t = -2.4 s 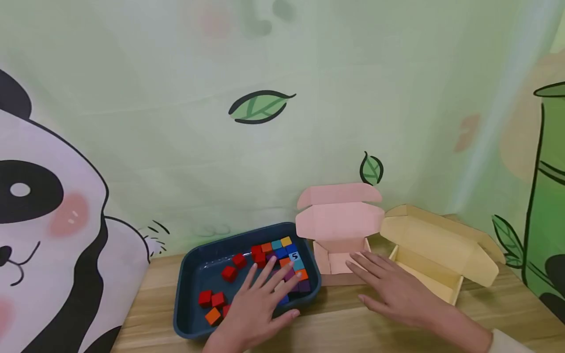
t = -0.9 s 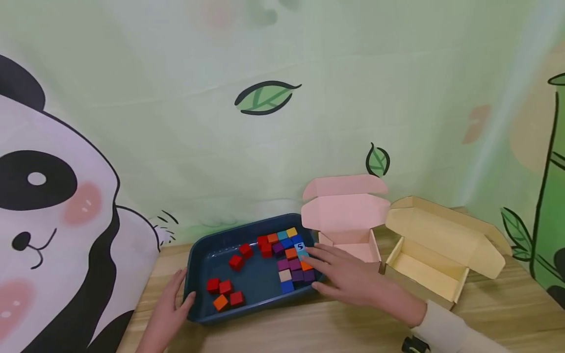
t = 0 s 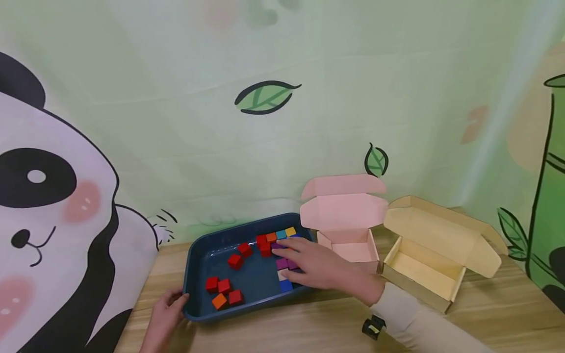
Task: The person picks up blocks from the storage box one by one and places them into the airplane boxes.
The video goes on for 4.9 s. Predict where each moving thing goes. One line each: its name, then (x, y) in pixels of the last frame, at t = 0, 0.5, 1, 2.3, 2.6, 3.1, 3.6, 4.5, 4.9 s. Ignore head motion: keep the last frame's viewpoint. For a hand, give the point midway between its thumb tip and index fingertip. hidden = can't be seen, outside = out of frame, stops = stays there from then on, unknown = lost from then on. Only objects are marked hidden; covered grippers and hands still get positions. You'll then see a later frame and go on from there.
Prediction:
red cube block: (245, 250) (245, 250) (245, 250) (241, 247) (242, 246) (243, 241) (239, 236) (235, 239) (238, 247)
right hand: (275, 256) (263, 251) (254, 242) (242, 245) (242, 244) (242, 240) (236, 234) (231, 236) (234, 243)

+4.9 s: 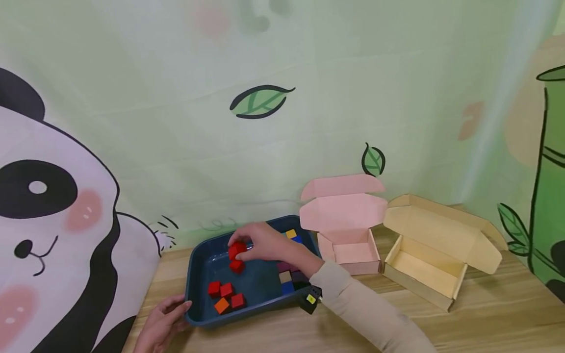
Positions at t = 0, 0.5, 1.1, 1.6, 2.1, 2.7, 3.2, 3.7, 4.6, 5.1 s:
red cube block: (237, 251) (248, 258) (288, 252) (331, 237) (333, 244) (326, 255) stops
right hand: (234, 247) (246, 255) (282, 250) (321, 235) (324, 240) (319, 248) (318, 254) (319, 247) (246, 248) (234, 260)

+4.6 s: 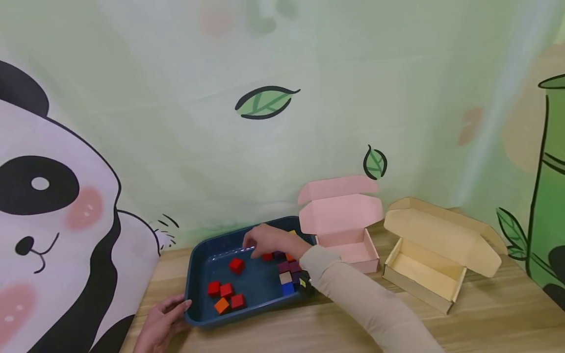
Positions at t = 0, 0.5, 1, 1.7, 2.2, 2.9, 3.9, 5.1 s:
red cube block: (237, 266) (235, 265) (244, 257) (259, 245) (274, 238) (297, 237) (325, 232) (335, 258)
right hand: (247, 248) (234, 260) unknown

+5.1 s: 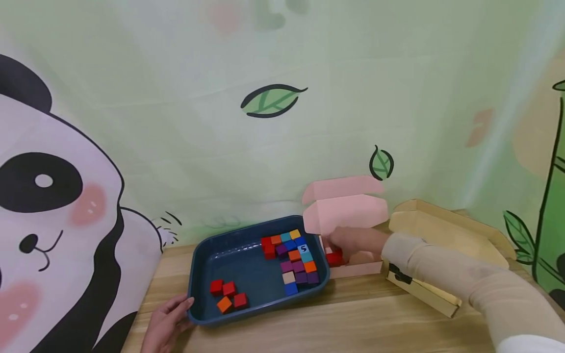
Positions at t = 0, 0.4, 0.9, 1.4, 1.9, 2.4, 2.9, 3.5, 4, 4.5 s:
red cube block: (269, 252) (269, 252) (269, 252) (269, 252) (269, 252) (268, 252) (263, 251) (261, 246) (262, 241) (267, 239)
right hand: (329, 252) (327, 253) (327, 253) (304, 239) (278, 239) (269, 246) (264, 248) (263, 244) (259, 238) (262, 235)

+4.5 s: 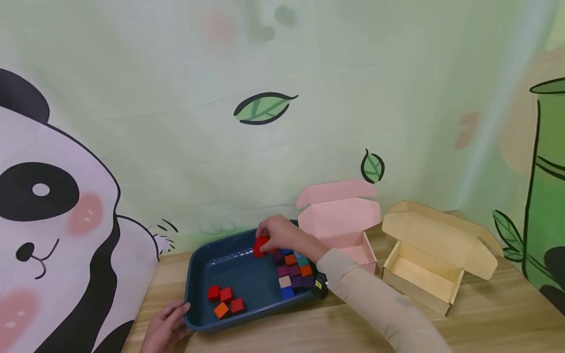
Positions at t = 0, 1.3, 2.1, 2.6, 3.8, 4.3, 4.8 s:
red cube block: (262, 243) (314, 240) (335, 246) (326, 248) (327, 258) stops
right hand: (258, 239) (305, 237) (326, 242) (317, 242) (317, 249) (290, 242) (272, 248)

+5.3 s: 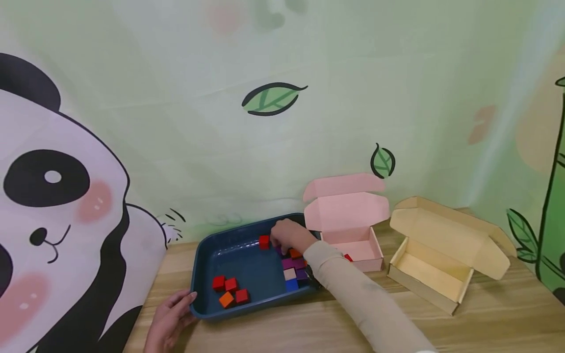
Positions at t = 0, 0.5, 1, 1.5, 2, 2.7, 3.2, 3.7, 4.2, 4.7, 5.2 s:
dark purple cube block: (281, 250) (280, 250) (277, 246) (274, 241) (273, 238) (272, 235) (273, 236) (286, 236) (314, 233) (338, 236) (338, 249)
right hand: (277, 244) (277, 246) (277, 246) (272, 240) (269, 235) (266, 234) (268, 236) (279, 235) (304, 233) (326, 234) (327, 244)

